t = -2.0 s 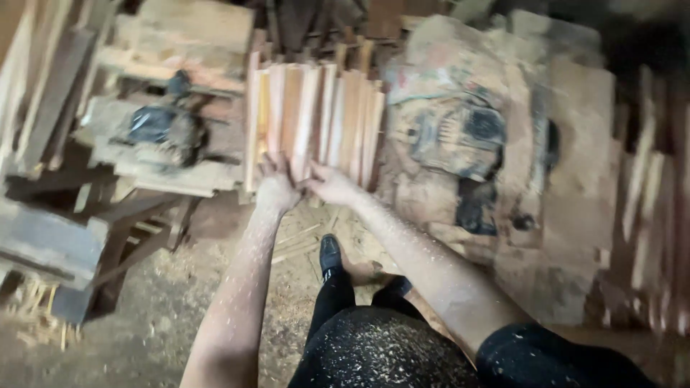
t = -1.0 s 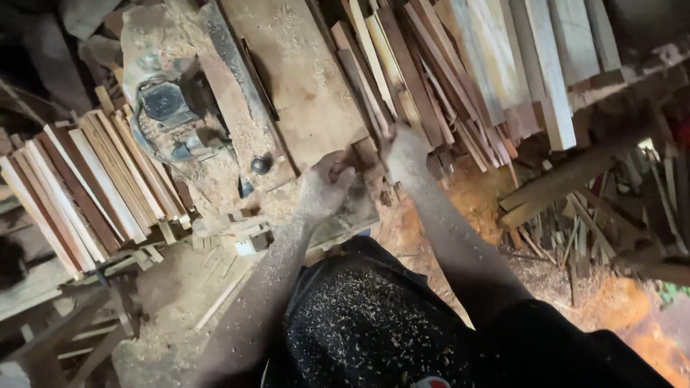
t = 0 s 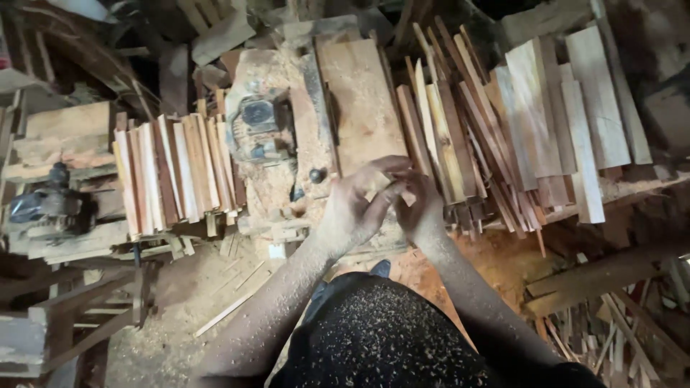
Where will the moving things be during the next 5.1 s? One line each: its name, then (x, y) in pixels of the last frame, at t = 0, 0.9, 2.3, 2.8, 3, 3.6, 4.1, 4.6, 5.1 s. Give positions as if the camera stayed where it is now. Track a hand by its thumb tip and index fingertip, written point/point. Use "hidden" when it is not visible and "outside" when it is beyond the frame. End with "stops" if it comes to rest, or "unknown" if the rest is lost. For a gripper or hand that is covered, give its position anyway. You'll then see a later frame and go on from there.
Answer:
pale wooden strip: (395, 190) (363, 189) (342, 198) (341, 185) (340, 178) (334, 157) (332, 143) (330, 133) (335, 148)
left hand: (413, 185)/(414, 173) (348, 270)/(346, 250) (370, 279)/(352, 239) (355, 259)/(347, 215) (356, 251)/(348, 210) (356, 228)/(342, 190) (354, 213)/(340, 173) (352, 199)/(339, 165) (360, 223)/(351, 205)
right hand: (386, 184)/(391, 174) (368, 174)/(369, 164) (336, 181)/(340, 176) (339, 168)/(341, 165) (345, 197)/(349, 195) (343, 183)/(350, 181) (342, 169)/(349, 166) (339, 158)/(346, 155) (342, 179)/(350, 181)

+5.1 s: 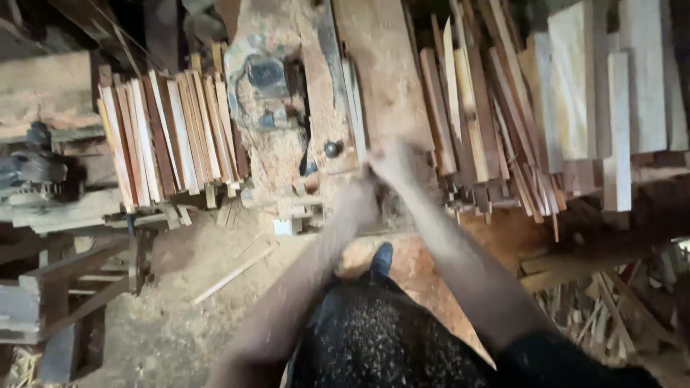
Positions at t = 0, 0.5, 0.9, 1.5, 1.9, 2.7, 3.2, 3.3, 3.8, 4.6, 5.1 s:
pale wooden strip: (357, 121) (377, 186) (376, 172) (363, 163) (362, 151) (354, 104) (364, 158) (365, 166) (393, 158) (238, 135) (195, 129)
left hand: (379, 202)/(369, 183) (374, 209)/(381, 229) (395, 234)/(380, 210) (382, 251)/(369, 201) (373, 233)/(366, 184) (373, 180)/(360, 135) (392, 229)/(370, 206) (397, 233)/(376, 221) (413, 220)/(422, 203) (241, 207)/(232, 204) (198, 178)/(186, 173)
right hand: (362, 155)/(368, 157) (382, 184)/(382, 171) (370, 173)/(373, 167) (359, 165)/(363, 161) (360, 150)/(363, 145) (356, 131)/(363, 130) (370, 193)/(377, 191) (373, 200)/(380, 192) (402, 179)/(399, 182) (229, 172)/(235, 163) (194, 149)/(194, 135)

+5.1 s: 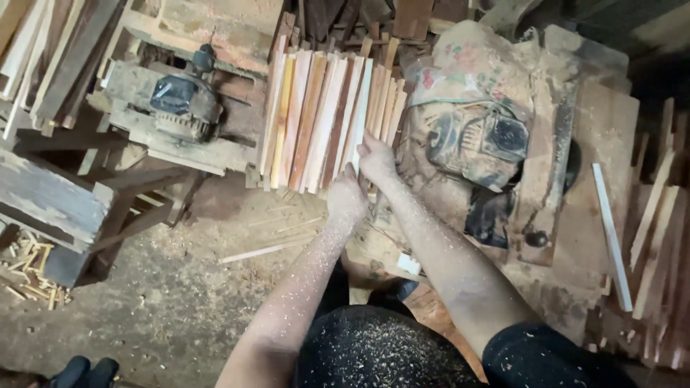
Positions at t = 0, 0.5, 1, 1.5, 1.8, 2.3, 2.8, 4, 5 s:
pale wooden strip: (358, 119) (368, 124) (403, 148) stops
thin pale wooden strip: (611, 237) (611, 237) (611, 237) (603, 219) (621, 235) (680, 266) (680, 266) hidden hidden
orange-brown wooden slat: (627, 228) (627, 228) (627, 228) (627, 228) (627, 228) (667, 249) (678, 277) (585, 285) (571, 279)
left hand: (367, 184)/(352, 171) (383, 193)/(374, 175) (535, 263)/(534, 251) (589, 288)/(581, 271) (603, 291)/(595, 276) (615, 291)/(603, 276) (623, 277)/(608, 285) (561, 315)/(548, 313) (550, 316)/(527, 300)
right hand: (360, 145)/(364, 129) (366, 166)/(364, 151) (532, 231)/(534, 216) (585, 246)/(594, 238) (595, 258)/(594, 260) (634, 279)/(626, 278) (664, 326)/(656, 314) (570, 271)/(567, 275) (557, 270)/(560, 266)

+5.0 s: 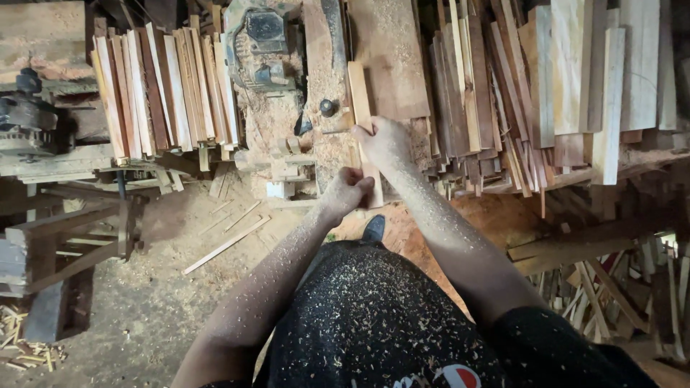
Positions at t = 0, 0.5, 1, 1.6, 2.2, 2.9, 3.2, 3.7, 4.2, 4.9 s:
orange-brown wooden slat: (364, 131) (362, 126) (362, 121) (359, 105) (354, 82) (352, 55) (352, 47) (350, 32) (361, 119) (364, 129)
left hand: (372, 177)/(362, 175) (370, 179)/(360, 172) (368, 172)/(359, 167) (365, 160)/(361, 152) (373, 162)/(358, 122) (358, 132)/(362, 113) (360, 131)/(362, 103) (362, 110)/(361, 85) (378, 175)/(364, 169) (381, 185)/(370, 172)
right hand: (348, 129)/(364, 128) (350, 123)/(364, 128) (350, 116)/(365, 119) (347, 100)/(362, 103) (342, 82)/(358, 86) (357, 91)/(362, 90) (358, 82)/(360, 80) (357, 64)/(359, 64) (369, 154)/(370, 157) (363, 126)/(367, 128)

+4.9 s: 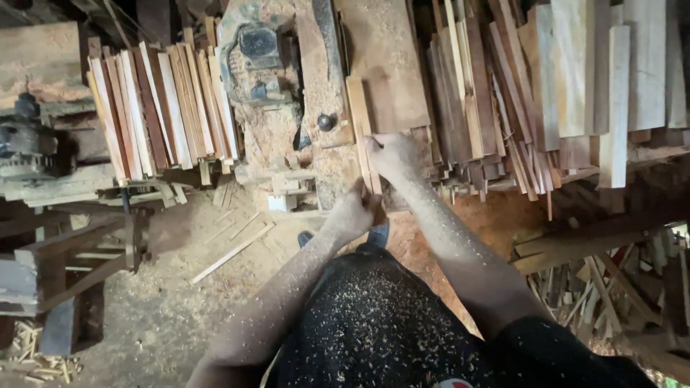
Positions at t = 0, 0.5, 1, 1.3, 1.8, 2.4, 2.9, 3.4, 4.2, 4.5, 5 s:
orange-brown wooden slat: (364, 142) (358, 133) (357, 125) (358, 119) (355, 100) (352, 80) (359, 121) (365, 150) (395, 123) (401, 124) (380, 137)
light tan wooden slat: hidden hidden hidden hidden hidden hidden hidden (390, 139) (424, 120) (406, 125) (411, 99)
left hand: (385, 199)/(373, 184) (380, 218)/(364, 166) (370, 210)/(362, 159) (368, 208)/(361, 161) (365, 190)/(359, 137) (366, 154)/(356, 106) (372, 203)/(355, 165) (371, 195)/(374, 185) (400, 171)/(390, 155) (413, 166)/(411, 151) (377, 171)/(380, 168)
right hand: (364, 139)/(368, 139) (354, 132)/(359, 131) (353, 123)/(359, 123) (352, 115)/(357, 115) (356, 100)/(362, 101) (354, 95)/(358, 96) (359, 137)/(369, 138) (396, 139)/(398, 137) (410, 123)/(428, 116) (411, 118)/(412, 121) (398, 113)/(414, 106)

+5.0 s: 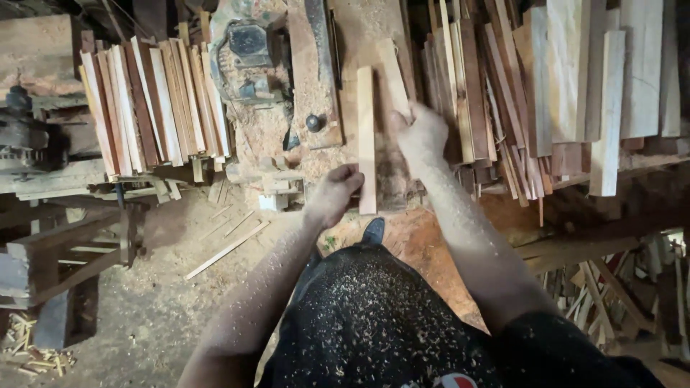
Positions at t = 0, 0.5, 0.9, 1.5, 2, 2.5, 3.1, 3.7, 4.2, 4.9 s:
orange-brown wooden slat: (367, 140) (351, 145) (350, 142) (346, 115) (344, 92) (347, 101) (371, 76) (348, 147) (349, 139) (345, 114)
left hand: (363, 174)/(367, 171) (372, 203)/(349, 175) (359, 223)/(345, 173) (351, 190)/(343, 142) (357, 169)/(348, 122) (363, 182)/(356, 158) (358, 177)/(346, 151) (365, 232)/(349, 178) (359, 220)/(347, 167) (354, 193)/(351, 155)
right hand: (388, 115)/(405, 109) (352, 134)/(355, 128) (351, 128)/(355, 122) (347, 109)/(349, 104) (350, 110)/(355, 106) (353, 124)/(357, 124) (361, 109)/(361, 109) (346, 146)/(352, 140) (346, 137)/(351, 132) (347, 135)/(350, 129)

